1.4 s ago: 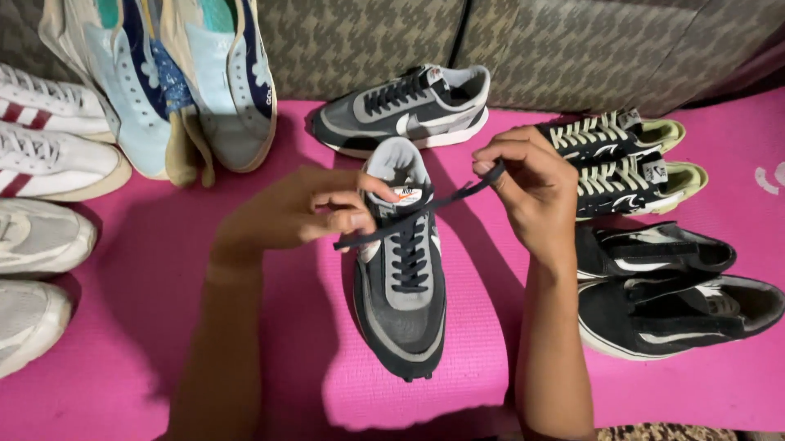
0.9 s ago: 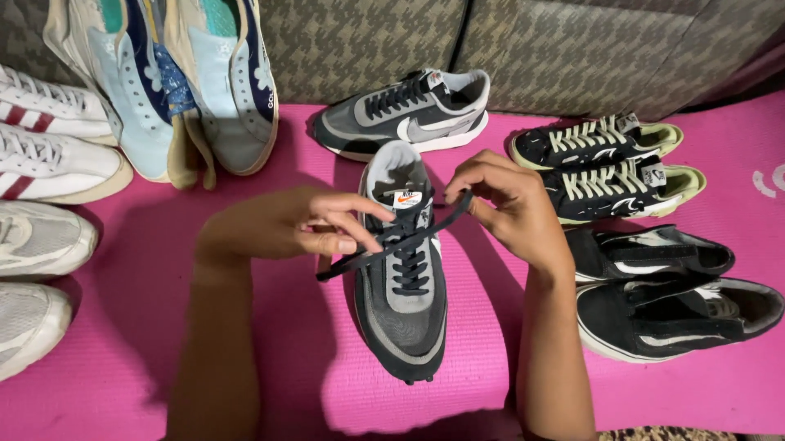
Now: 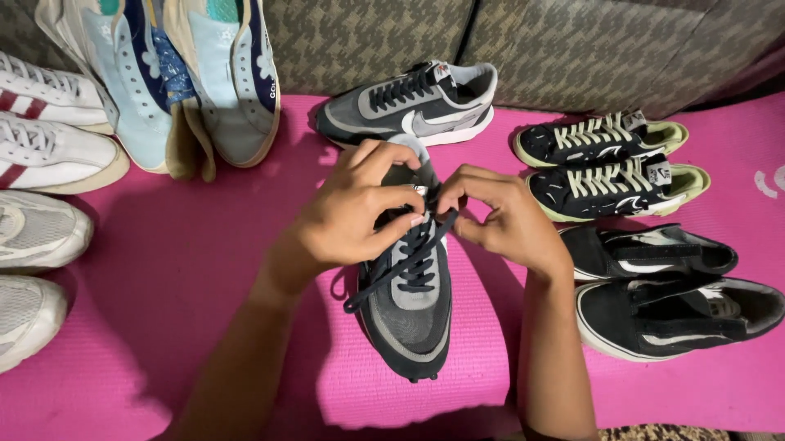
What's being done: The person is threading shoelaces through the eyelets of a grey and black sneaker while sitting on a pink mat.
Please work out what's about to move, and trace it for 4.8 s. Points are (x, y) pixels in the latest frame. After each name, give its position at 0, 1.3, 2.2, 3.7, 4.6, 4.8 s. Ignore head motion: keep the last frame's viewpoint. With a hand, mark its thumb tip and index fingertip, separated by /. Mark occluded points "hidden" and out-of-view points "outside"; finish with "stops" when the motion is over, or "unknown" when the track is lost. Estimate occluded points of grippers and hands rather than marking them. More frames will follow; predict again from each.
left hand: (417, 222)/(416, 212) (416, 219)/(430, 211) (420, 218)/(434, 211) (420, 207)/(410, 207) (414, 200)/(405, 199) (410, 197)/(401, 196)

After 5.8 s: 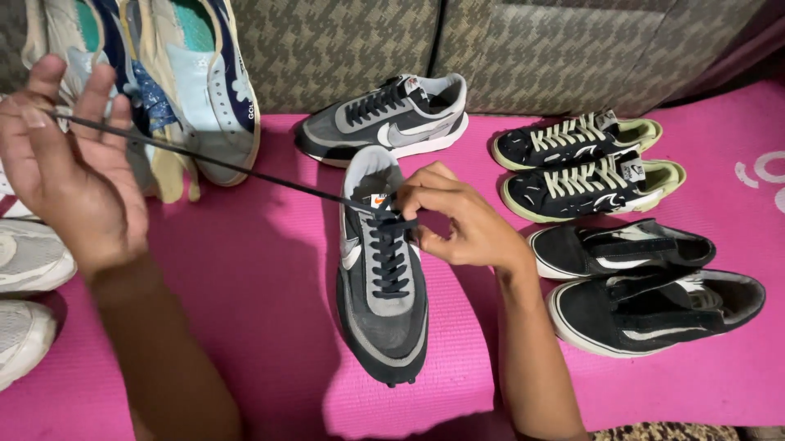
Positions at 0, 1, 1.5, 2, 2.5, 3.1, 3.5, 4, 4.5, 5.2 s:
black shoelace: (356, 206) (375, 223) (388, 239) (384, 237) (385, 235) (384, 236) (381, 226) (388, 230) (386, 233) (387, 226)
left hand: (33, 108)/(44, 94) (259, 153)/(258, 144) (389, 203)/(392, 193) (379, 201)/(389, 195) (376, 220)/(380, 190) (373, 225)/(377, 185) (349, 206)/(352, 187) (396, 221)/(375, 196) (402, 227)/(397, 183) (388, 221)/(398, 176)
right hand: (419, 232)/(413, 228) (409, 217)/(402, 209) (402, 216)/(397, 206) (399, 216)/(403, 201) (398, 198)/(391, 190) (414, 184)/(404, 180) (406, 193)/(395, 182) (389, 196)/(383, 190) (388, 203)/(382, 192) (389, 195)/(386, 186)

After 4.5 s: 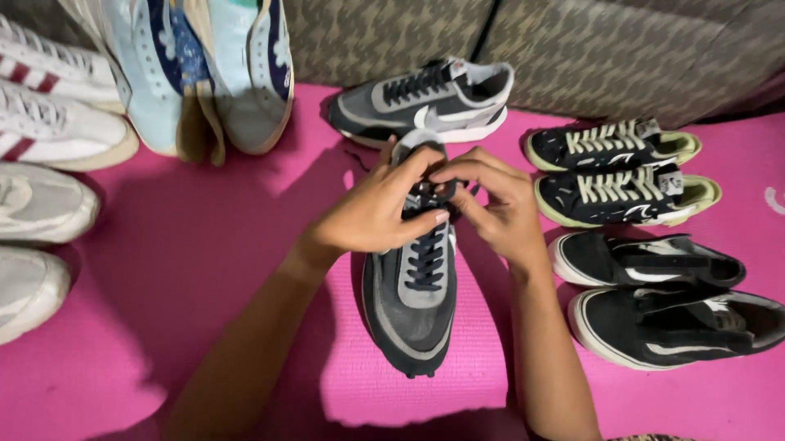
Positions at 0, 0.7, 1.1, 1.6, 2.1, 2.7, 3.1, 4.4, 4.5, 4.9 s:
black shoelace: (429, 220) (432, 214) (436, 222) (427, 239) (429, 244) (429, 244) (429, 244) (433, 245) (440, 247) (423, 256)
left hand: (447, 216)/(447, 170) (431, 208)/(447, 163) (407, 186)/(447, 163) (407, 184)/(444, 154) (405, 165)/(438, 152) (426, 185)/(434, 176) (414, 177)/(432, 164) (388, 250)/(413, 248) (376, 303)/(422, 300) (405, 228)/(429, 217)
right hand: (440, 190)/(434, 178) (444, 182)/(442, 172) (490, 228)/(480, 212) (457, 170)/(457, 153) (441, 198)/(443, 154) (443, 196)/(448, 168) (445, 190)/(449, 165) (468, 212)/(441, 195) (476, 213)/(446, 199) (456, 230)/(435, 233)

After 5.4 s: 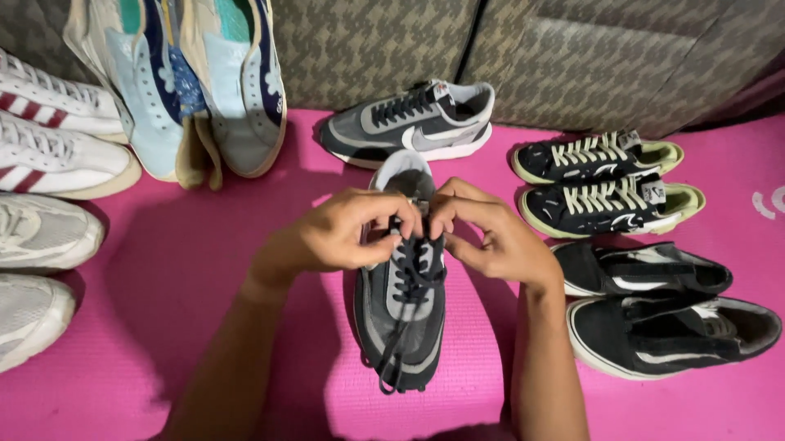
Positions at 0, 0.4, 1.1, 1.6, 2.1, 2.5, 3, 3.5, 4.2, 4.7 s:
black shoelace: (411, 269) (413, 269) (413, 258) (414, 260) (417, 259) (418, 254) (422, 252) (420, 253) (438, 236) (431, 232)
left hand: (401, 241)/(416, 237) (392, 258)/(418, 258) (403, 214)/(432, 192) (388, 245)/(407, 230) (408, 240)/(414, 236) (389, 198)/(410, 188) (425, 209)/(424, 193) (425, 213)/(427, 214) (417, 220)/(423, 214) (418, 218)/(425, 213)
right hand: (438, 241)/(431, 238) (446, 247)/(444, 238) (445, 222)/(440, 197) (435, 221)/(415, 208) (440, 218)/(439, 210) (446, 193)/(438, 178) (445, 188)/(437, 180) (445, 193)/(437, 183) (524, 150)/(493, 137) (509, 157)/(494, 131)

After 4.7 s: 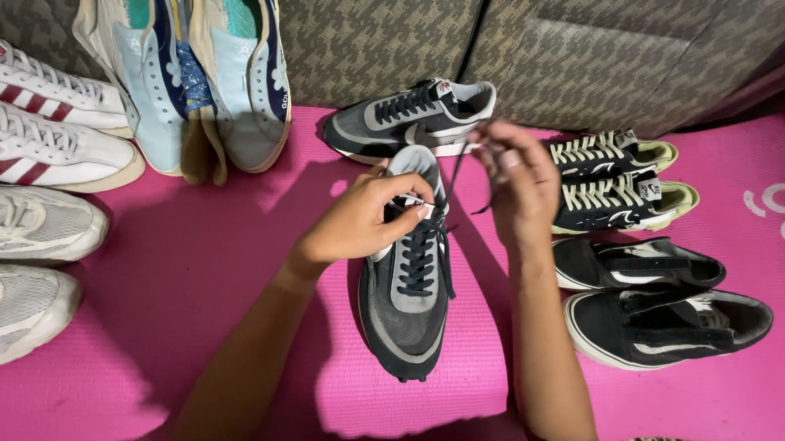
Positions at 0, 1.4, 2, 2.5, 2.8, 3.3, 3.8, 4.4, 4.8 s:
black shoelace: (434, 225) (421, 249) (422, 247) (422, 245) (423, 246) (422, 245) (422, 245) (426, 244) (426, 254)
left hand: (422, 211)/(429, 206) (421, 208)/(430, 202) (417, 197)/(428, 183) (414, 192)/(429, 188) (417, 190)/(437, 184) (408, 194)/(420, 181) (406, 192)/(418, 184) (433, 221)/(438, 212) (435, 221)/(431, 220)
right hand: (511, 151)/(497, 126) (476, 183)/(446, 168) (448, 187)/(430, 184) (455, 185)/(431, 175) (446, 189)/(427, 173) (421, 209)/(424, 184) (433, 194)/(435, 202) (427, 199)/(431, 209) (429, 200)/(427, 209)

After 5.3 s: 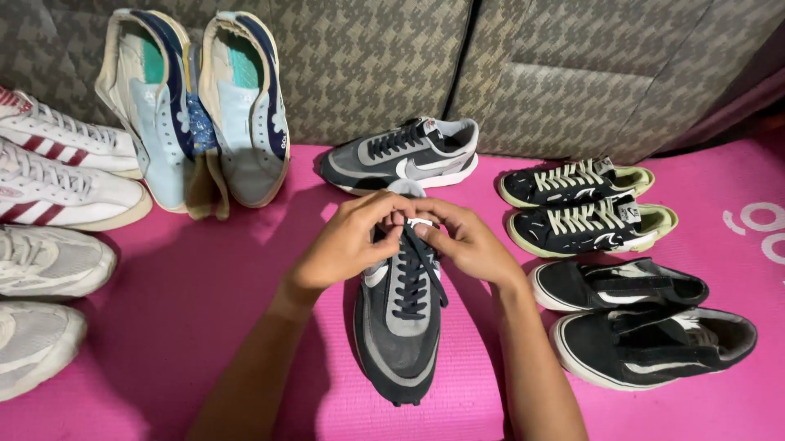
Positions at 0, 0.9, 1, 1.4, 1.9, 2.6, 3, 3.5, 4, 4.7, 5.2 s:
left hand: (399, 228)/(411, 217) (385, 218)/(382, 209) (386, 216)/(384, 210) (378, 206)/(390, 200) (398, 203)/(405, 190) (362, 177)/(365, 158) (370, 183)/(380, 168) (374, 211)/(382, 204) (397, 226)/(416, 230) (363, 207)/(370, 201) (355, 191)/(383, 180)
right hand: (416, 227)/(397, 201) (420, 235)/(413, 234) (420, 236)/(413, 234) (419, 237)/(410, 235) (422, 236)/(417, 224) (430, 241)/(423, 235) (426, 241)/(418, 236) stops

